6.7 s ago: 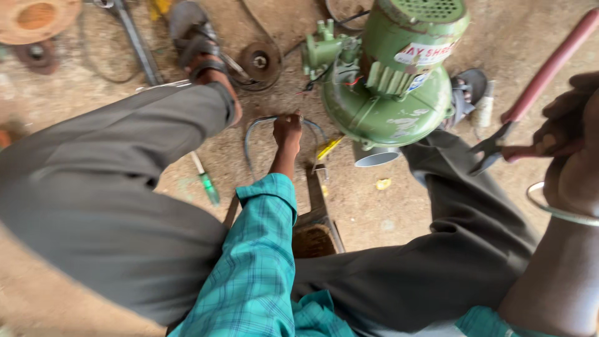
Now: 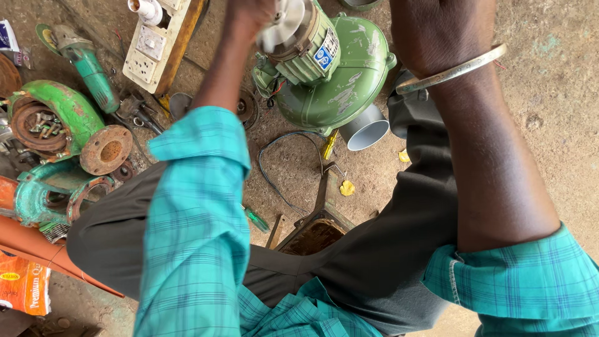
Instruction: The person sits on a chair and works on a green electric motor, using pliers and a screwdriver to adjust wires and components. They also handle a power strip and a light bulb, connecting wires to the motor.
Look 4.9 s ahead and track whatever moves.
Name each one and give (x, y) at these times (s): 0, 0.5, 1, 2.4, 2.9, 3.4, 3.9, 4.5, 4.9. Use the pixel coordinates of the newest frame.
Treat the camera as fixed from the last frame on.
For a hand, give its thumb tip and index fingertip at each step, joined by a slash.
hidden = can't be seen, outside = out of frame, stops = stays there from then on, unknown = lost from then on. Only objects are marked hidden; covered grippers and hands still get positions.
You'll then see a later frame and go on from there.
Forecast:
red-handled pliers: hidden hidden outside hidden hidden hidden (431, 255) (417, 226) (414, 219)
clear light bulb: hidden hidden hidden hidden hidden hidden (198, 246) (281, 153) (295, 142)

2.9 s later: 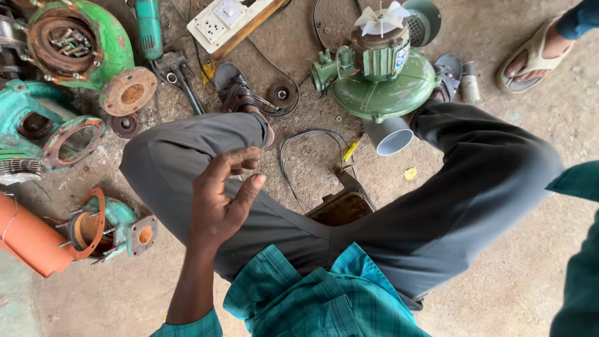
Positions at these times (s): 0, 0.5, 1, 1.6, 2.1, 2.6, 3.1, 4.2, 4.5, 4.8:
red-handled pliers: hidden hidden (496, 194) (419, 231) (399, 242) hidden hidden (420, 97) stops
white and wood power strip board: (234, 17) (234, 17) (234, 17) (234, 17) (234, 17) (239, 26) outside (321, 87) stops
clear light bulb: hidden hidden (399, 90) (306, 146) (325, 138) stops
left hand: (264, 176)/(255, 153) (335, 155)/(324, 116) (310, 118)/(289, 90) (301, 162)/(292, 141) (262, 82)/(255, 89) (188, 39)/(198, 63) outside (254, 74)/(251, 72) (253, 69)/(254, 70) (254, 69)/(255, 74)

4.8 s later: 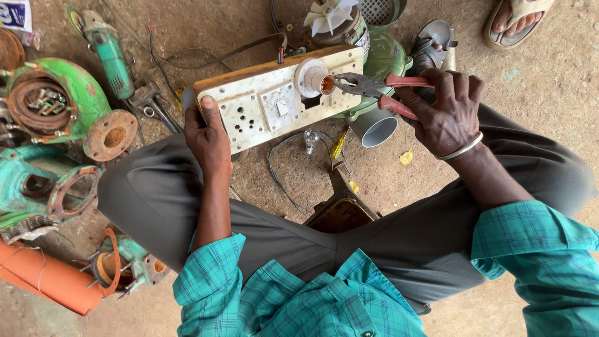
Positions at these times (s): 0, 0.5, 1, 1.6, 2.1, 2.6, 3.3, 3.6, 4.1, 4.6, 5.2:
red-handled pliers: (382, 89) (379, 90) (377, 90) (373, 98) (376, 91) (374, 88) (375, 85) (374, 85) (374, 111) (374, 95) (376, 92)
right hand: (401, 110)/(399, 91) (405, 105)/(395, 89) (407, 105)/(396, 92) (399, 122)/(400, 106) (403, 106)/(410, 104) (411, 102)/(413, 90) (412, 95)/(427, 95) (409, 100)/(420, 93) (403, 131)/(393, 116) (406, 104)/(401, 89) (410, 104)/(404, 85)

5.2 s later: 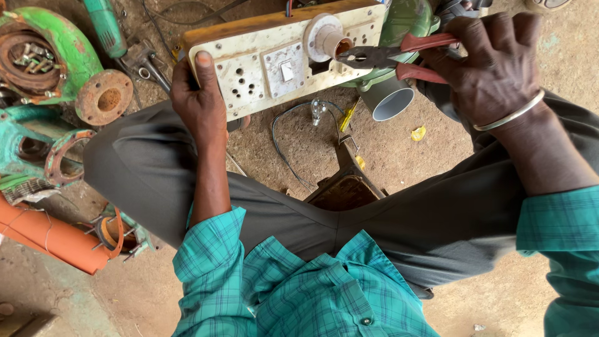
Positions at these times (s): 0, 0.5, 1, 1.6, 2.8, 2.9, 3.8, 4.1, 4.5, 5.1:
red-handled pliers: (395, 58) (399, 58) (403, 56) (391, 148) (425, 121) (431, 116) stops
yellow screwdriver: (346, 118) (346, 118) (346, 118) (346, 118) (393, 101) (381, 84) (360, 81) (353, 81) (356, 82) (375, 61)
white and wood power strip board: (285, 61) (287, 61) (285, 61) (280, 63) (278, 68) stops
left hand: (203, 61)/(209, 59) (205, 57)/(209, 55) (203, 57)/(207, 55) (198, 59)/(202, 57) (185, 68)/(196, 68) (180, 68)/(191, 69) (173, 75)/(189, 83) (174, 75)/(190, 84) (172, 73)/(188, 79) (173, 71)/(187, 77)
right hand: (433, 74)/(428, 50) (438, 72)/(452, 55) (438, 75)/(460, 56) (396, 158)/(384, 149) (384, 106)/(388, 93) (373, 88)/(380, 75) (356, 89)/(365, 79) (361, 101)/(357, 88) (358, 102)/(354, 89) (365, 72)/(376, 63)

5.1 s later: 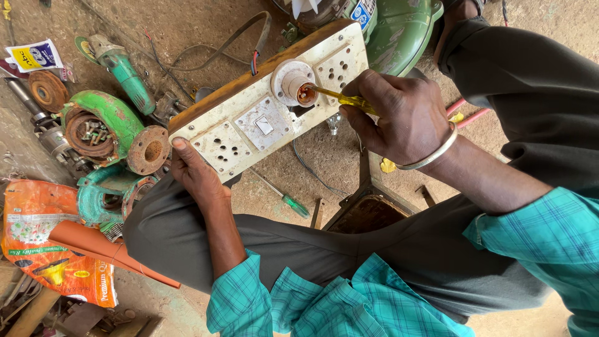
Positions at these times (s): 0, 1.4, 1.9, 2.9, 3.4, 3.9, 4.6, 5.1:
yellow screwdriver: (352, 100) (365, 124) stops
white and wood power strip board: (270, 105) (281, 117) (278, 106) stops
clear light bulb: (334, 124) hidden (360, 166) (350, 90) (349, 84) (346, 89) stops
left hand: (177, 142)/(196, 134) (185, 164)/(209, 154) (193, 139)/(214, 131) (189, 137)/(213, 123) (192, 136)/(210, 117) (195, 136)/(217, 123) stops
right hand: (347, 109)/(356, 97) (332, 133)/(333, 111) (367, 181)/(351, 147) (373, 100)/(349, 94) (370, 93)/(353, 96) (358, 107)/(358, 83) (353, 110)/(345, 86) (355, 114)/(352, 72)

